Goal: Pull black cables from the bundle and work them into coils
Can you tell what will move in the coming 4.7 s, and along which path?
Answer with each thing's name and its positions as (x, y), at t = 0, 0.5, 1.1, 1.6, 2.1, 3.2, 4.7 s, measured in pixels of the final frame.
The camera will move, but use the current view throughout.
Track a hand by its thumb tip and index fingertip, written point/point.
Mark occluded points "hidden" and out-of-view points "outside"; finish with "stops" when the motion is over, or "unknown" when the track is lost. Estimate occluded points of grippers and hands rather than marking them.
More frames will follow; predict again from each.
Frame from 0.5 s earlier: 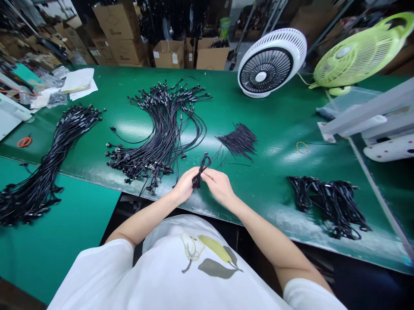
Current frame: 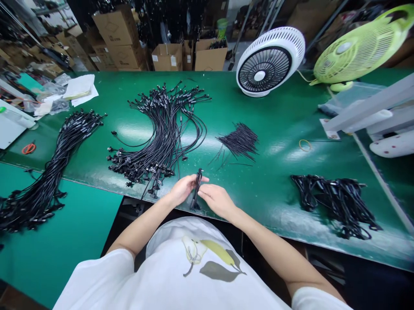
black cable: (197, 188) (199, 183) (202, 174) (218, 173) (323, 192) (176, 137) (210, 158)
black twist tie: (197, 186) (211, 186) hidden hidden hidden hidden hidden
left hand: (200, 179)/(207, 188) (206, 188)/(208, 190) (208, 176)/(213, 184) (230, 179)/(223, 181) (183, 187)/(182, 176) (126, 169)/(131, 174) (183, 173)/(185, 172)
right hand: (201, 190)/(204, 198) (206, 185)/(206, 196) (208, 185)/(213, 184) (218, 190)/(219, 180) (311, 194)/(313, 192) unknown

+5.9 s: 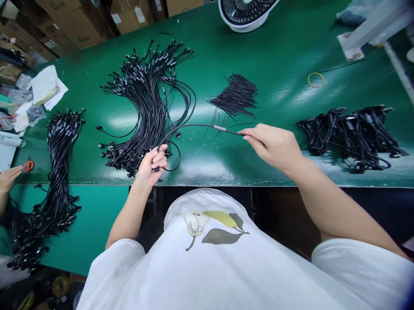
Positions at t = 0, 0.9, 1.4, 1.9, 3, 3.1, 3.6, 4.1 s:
black cable: (188, 127) (189, 147) (192, 146) (194, 148) (212, 170) (213, 172) (214, 166) (218, 171)
left hand: (160, 148)/(164, 146) (182, 149)/(189, 157) (178, 149)/(184, 165) (186, 151)/(192, 166) (213, 166)/(216, 174) (216, 167)/(218, 173) (214, 160)/(216, 173) (218, 170)/(222, 176)
right hand: (245, 139)/(238, 136) (199, 147)/(196, 155) (200, 145)/(197, 150) (203, 139)/(198, 144) (206, 136)/(203, 137) (201, 138)/(199, 139) (211, 136)/(212, 136) (218, 138)/(213, 147)

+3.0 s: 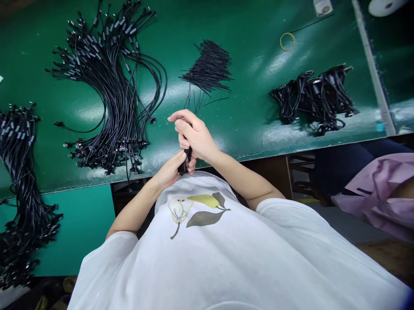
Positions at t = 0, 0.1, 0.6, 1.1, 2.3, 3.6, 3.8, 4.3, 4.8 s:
black cable: (187, 155) (188, 156) (189, 150) (194, 155) (186, 147) (184, 166) (184, 168) (179, 134) (176, 126)
black twist tie: hidden hidden hidden hidden hidden hidden hidden (176, 140) (174, 130)
left hand: (188, 151)/(193, 158) (190, 151)/(194, 156) (189, 144)/(193, 157) (195, 153)/(200, 158) (182, 148)/(183, 153) (190, 160)/(187, 165) (190, 160)/(187, 164) (179, 141)/(183, 139) (172, 138)/(178, 127)
right hand: (174, 119)/(172, 121) (169, 122)/(169, 123) (181, 118)/(182, 118) (188, 119)/(186, 129) (183, 151)/(183, 149) (191, 163)/(192, 162) (192, 164)/(193, 162) (183, 143)/(184, 145) (174, 129)/(180, 135)

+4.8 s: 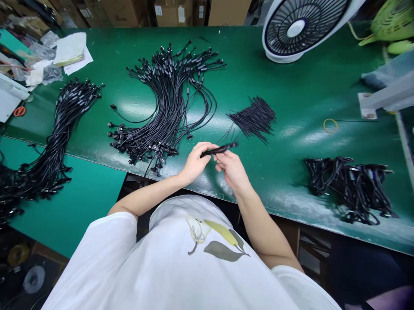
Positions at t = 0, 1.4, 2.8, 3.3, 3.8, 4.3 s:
black cable: (218, 150) (209, 156) (317, 157) hidden hidden hidden
black cable: hidden hidden hidden (155, 133) (169, 104) (198, 165)
black twist tie: (214, 152) (210, 162) hidden hidden hidden hidden
left hand: (209, 158)/(220, 151) (217, 163)/(213, 157) (149, 149)/(148, 146) (148, 152)/(151, 155) (119, 149)/(120, 154) (190, 159)/(194, 164)
right hand: (215, 152)/(216, 158) (202, 167)/(211, 163) (285, 153)/(280, 146) (159, 119)/(157, 117) (226, 78)/(225, 80) (217, 172)/(214, 174)

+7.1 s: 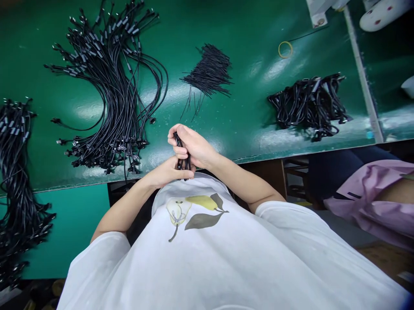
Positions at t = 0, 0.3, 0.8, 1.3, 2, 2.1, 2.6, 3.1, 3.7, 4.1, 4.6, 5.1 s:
black cable: (182, 157) (188, 157) (190, 155) (191, 160) (191, 163) (189, 164) (190, 166) (176, 141) (177, 132) (182, 136) (184, 156) (186, 153)
black twist tie: hidden hidden hidden hidden hidden hidden hidden hidden (201, 127) (178, 143) (179, 141) (180, 138)
left hand: (196, 172)/(193, 173) (197, 169)/(201, 171) (193, 173)/(197, 170) (200, 171)/(200, 173) (194, 166)/(195, 169) (194, 167)/(194, 168) (194, 164)/(193, 173) (178, 147)/(177, 154) (178, 138)/(181, 140) (179, 144)/(182, 143) (186, 161)/(181, 161) (188, 157)/(190, 156)
right hand: (176, 120)/(173, 134) (184, 119)/(180, 135) (182, 126)/(182, 137) (184, 125)/(182, 140) (192, 164)/(194, 156) (192, 162)/(196, 158) (190, 161)/(197, 159) (205, 112)/(206, 109) (206, 123)/(204, 123) (183, 147)/(182, 148) (185, 157)/(187, 159) (190, 152)/(193, 153)

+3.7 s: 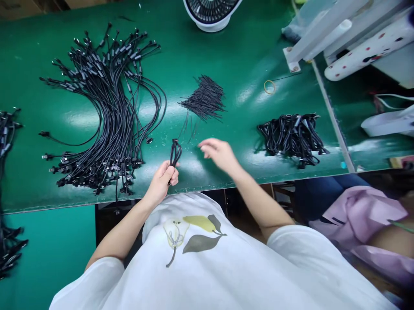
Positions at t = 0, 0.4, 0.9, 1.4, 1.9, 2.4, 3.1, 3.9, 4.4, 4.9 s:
black cable: (174, 158) (178, 160) (180, 180) (182, 176) (177, 158) (176, 168) (179, 157) (176, 159) (176, 161) (269, 126)
black twist tie: (197, 150) (175, 166) (176, 165) (177, 163) (178, 161) (177, 168) hidden hidden hidden hidden
left hand: (176, 165)/(178, 165) (176, 168)/(178, 166) (182, 185)/(177, 184) (184, 179)/(186, 179) (174, 168)/(184, 171) (176, 175)/(181, 182) (180, 166)/(182, 154) (170, 158)/(176, 154) (174, 153)/(176, 149) (165, 163)/(166, 161)
right hand: (202, 147)/(200, 146) (180, 171)/(179, 171) (182, 182)/(183, 182) (186, 174)/(189, 175) (177, 159)/(186, 165) (177, 168)/(184, 174) (179, 164)/(179, 158) (186, 160)/(181, 153) (186, 165)/(179, 154) (269, 132)/(261, 129)

